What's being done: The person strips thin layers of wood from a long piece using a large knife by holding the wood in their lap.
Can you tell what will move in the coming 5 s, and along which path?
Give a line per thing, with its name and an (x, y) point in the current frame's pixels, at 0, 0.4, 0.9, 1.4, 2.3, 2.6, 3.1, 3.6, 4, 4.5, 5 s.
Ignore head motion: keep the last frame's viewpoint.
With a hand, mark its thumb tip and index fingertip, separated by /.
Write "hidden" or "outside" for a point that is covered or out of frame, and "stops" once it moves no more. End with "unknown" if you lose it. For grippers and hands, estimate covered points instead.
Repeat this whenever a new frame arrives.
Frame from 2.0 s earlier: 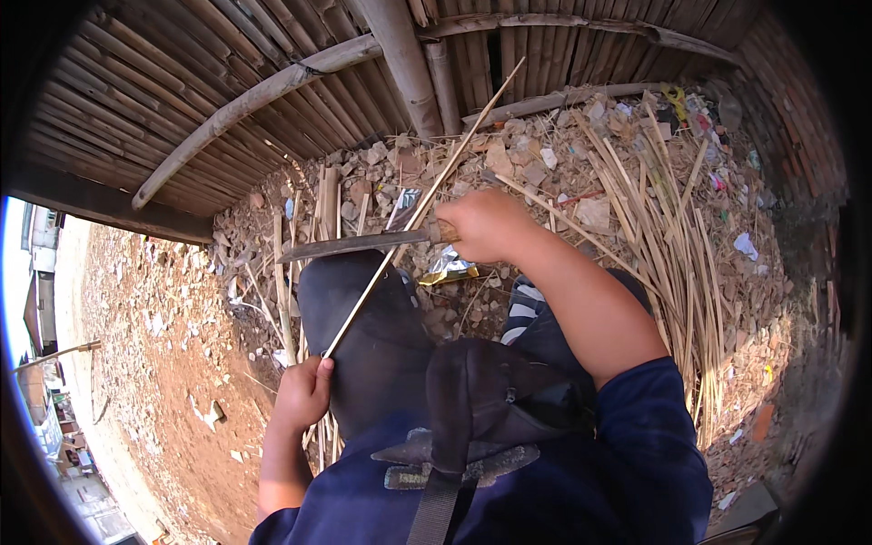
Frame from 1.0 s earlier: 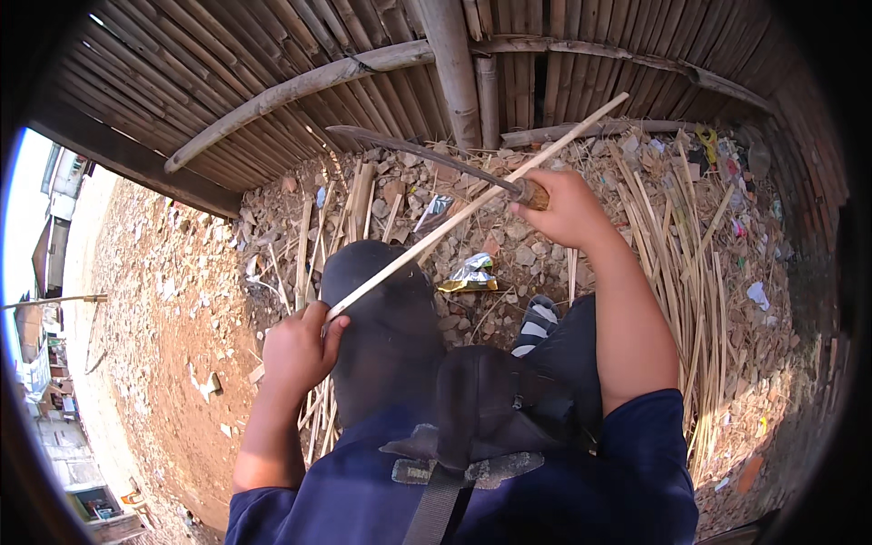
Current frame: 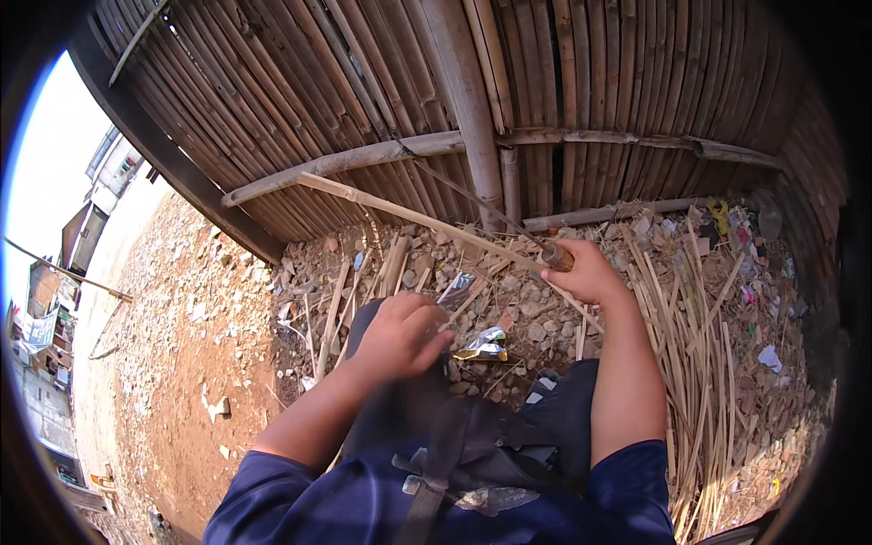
large knife with wooden handle: (480, 204) (507, 175) (718, 160) (738, 190) (468, 213) (423, 293) (479, 236) (438, 270) (426, 298) (417, 287) (414, 297)
long thin bamboo strip: (470, 238) (481, 189) (610, 154) (522, 66) (389, 320) (418, 340) (414, 343) (411, 321) (428, 320) stops
left hand: (446, 335)/(442, 320) (550, 317)/(543, 282) (597, 209)/(597, 197) (488, 113)/(492, 87) (320, 418)/(323, 415) (330, 419)/(332, 421) (332, 414)/(328, 417) (343, 402)/(340, 407) (357, 388)/(347, 399) stops
right hand: (543, 273)/(549, 255) (542, 252)/(552, 228) (645, 205)/(650, 211) (672, 216)/(676, 223) (513, 280)/(527, 267) (501, 309)/(497, 292) (529, 283)/(533, 267) (510, 303)/(513, 283) (493, 318)/(494, 303) (485, 317)/(484, 304) (490, 313)/(489, 295)

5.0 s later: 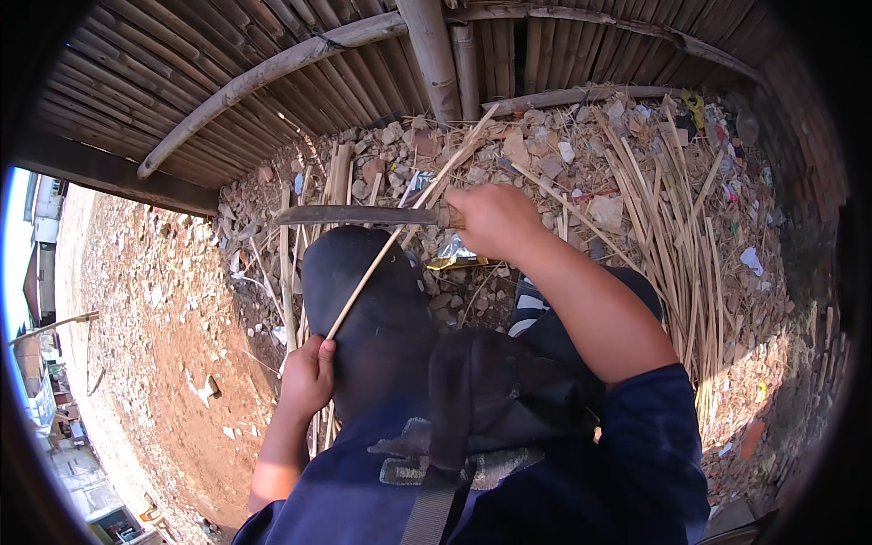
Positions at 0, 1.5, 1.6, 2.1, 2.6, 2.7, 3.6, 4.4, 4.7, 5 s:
large knife with wooden handle: (373, 215) (421, 145) (391, 183) (383, 203) (411, 153) (385, 212) (435, 120) (383, 225) (431, 128) (399, 181)
long thin bamboo strip: (395, 236) (396, 232) (396, 223) (399, 224) (396, 216) (396, 225) (391, 218) (392, 227) (388, 223) (382, 227)
left hand: (331, 338)/(323, 356) (330, 335)/(322, 352) (329, 336)/(322, 353) (330, 334)/(322, 351) (330, 332)/(324, 348) (329, 334)/(323, 350) (325, 332)/(320, 347) (317, 339)/(312, 355) (313, 342)/(308, 359) (307, 348)/(304, 363)
right hand: (470, 220)/(464, 198) (504, 193)/(501, 173) (490, 204)/(485, 182) (481, 206)/(477, 191) (500, 192)/(497, 170) (484, 213)/(481, 194) (509, 176)/(506, 156) (485, 207)/(478, 193) (508, 181)/(509, 165) (500, 182)/(493, 172)

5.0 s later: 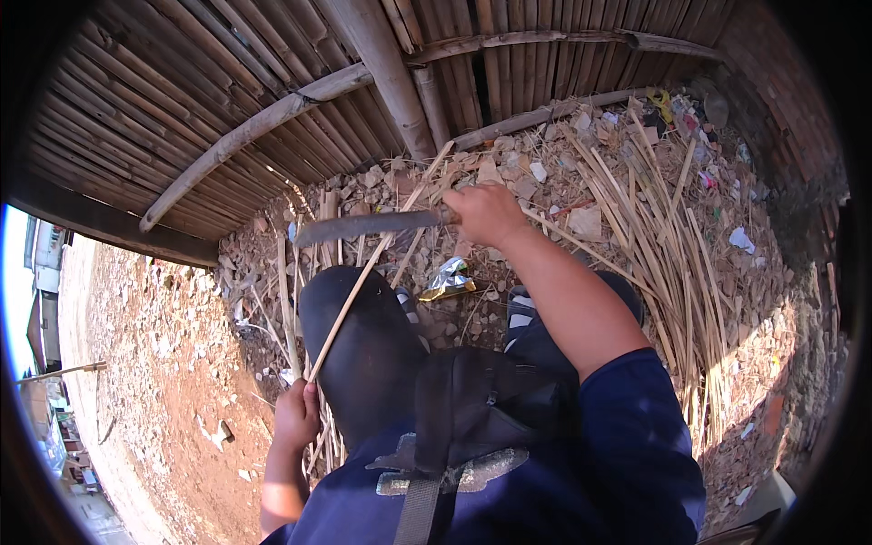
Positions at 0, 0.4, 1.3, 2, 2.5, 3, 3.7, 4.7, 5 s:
large knife with wooden handle: (377, 223) (385, 200) (392, 172) (421, 170) (376, 205) (525, 115) (389, 178) (431, 118) (453, 100)
long thin bamboo strip: (368, 267) (366, 265) (372, 262) (377, 269) (371, 266) (346, 266) (370, 264) (380, 257) (377, 259)
left hand: (310, 383)/(309, 398) (311, 385)/(310, 401) (327, 378)/(321, 386) (322, 379)/(315, 395) (323, 380)/(318, 397) (309, 393)/(308, 405) (328, 382)/(321, 394) (318, 382)/(323, 403) (319, 379)/(325, 404)
right hand: (469, 212)/(462, 203) (465, 217)/(461, 202) (465, 199)/(469, 179) (493, 196)/(489, 182) (461, 215)/(459, 202) (534, 172)/(543, 164) (469, 201)/(464, 182) (476, 184)/(483, 166) (488, 172)/(493, 156)

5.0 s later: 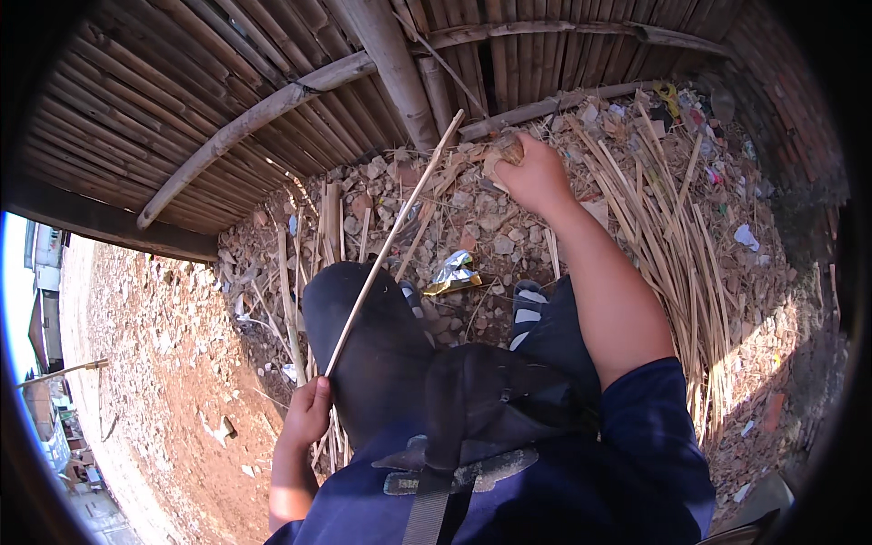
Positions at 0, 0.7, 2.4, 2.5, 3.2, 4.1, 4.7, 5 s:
large knife with wooden handle: (463, 89) (363, 243) (422, 166) (421, 174) (396, 180) (417, 160) (372, 260) (407, 179)
long thin bamboo strip: (383, 253) (379, 256) (387, 259) (385, 266) (366, 268) (366, 268) (377, 279) (377, 281)
left hand: (324, 378)/(330, 402) (327, 374)/(328, 394) (322, 371)/(317, 387) (321, 369)/(316, 386) (308, 392)/(309, 408) (315, 389)/(316, 407) (308, 389)/(304, 405) (311, 390)/(308, 407)
right hand: (499, 165)/(504, 148) (458, 233)/(445, 216) (488, 199)/(481, 182) (491, 196)/(485, 179) (484, 208)/(479, 192) (493, 196)/(488, 167) (463, 236)/(453, 223) (488, 206)/(482, 189)

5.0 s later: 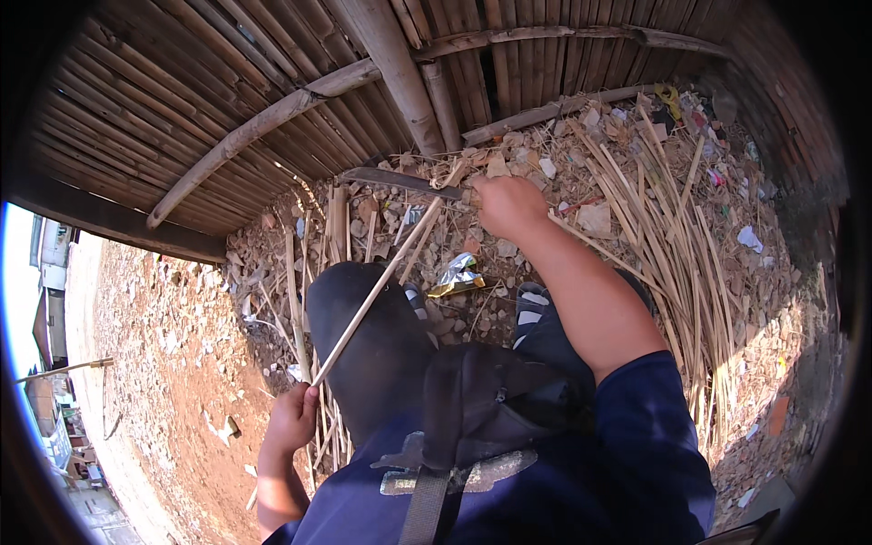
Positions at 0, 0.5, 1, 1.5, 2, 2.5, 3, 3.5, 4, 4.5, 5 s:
large knife with wooden handle: (410, 183) (385, 204) (418, 164) (394, 203) (459, 105) (378, 237) (400, 177) (383, 185) (377, 186) (380, 173) (406, 145)
long thin bamboo strip: (381, 281) (378, 269) (374, 278) (371, 275) (361, 264) (386, 262) (391, 263) (385, 255) stops
left hand: (315, 386)/(312, 404) (319, 381)/(316, 398) (314, 385)/(313, 401) (310, 386)/(309, 401) (312, 386)/(316, 405) (332, 377)/(331, 395) (331, 371)/(328, 388) (328, 370)/(330, 388) stops
right hand: (489, 208)/(484, 192) (471, 220)/(465, 207) (493, 200)/(488, 185) (486, 207)/(475, 199) (496, 171)/(501, 149) (460, 246)/(450, 229) (476, 211)/(469, 190) (464, 215)/(458, 191) (462, 217)/(456, 193) (466, 206)/(459, 183) (474, 195)/(476, 177)

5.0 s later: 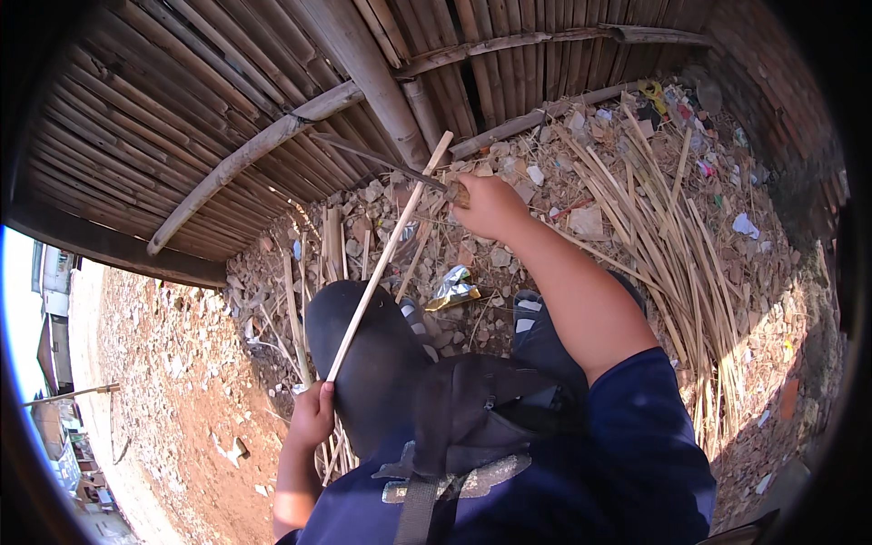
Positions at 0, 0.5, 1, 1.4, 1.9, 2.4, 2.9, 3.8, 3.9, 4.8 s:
large knife with wooden handle: (391, 165) (355, 250) (358, 256) (365, 246) (346, 300) (364, 255) (346, 271) (363, 245) (374, 215) (359, 269)
right hand: (460, 209)/(461, 191) (433, 261)/(433, 242) (436, 258)/(437, 240) (445, 253)/(438, 239) (429, 292)/(415, 275) (439, 267)/(430, 256) (428, 270)/(421, 257) (439, 262)/(433, 252) (443, 253)/(438, 244) (441, 275)/(436, 257)

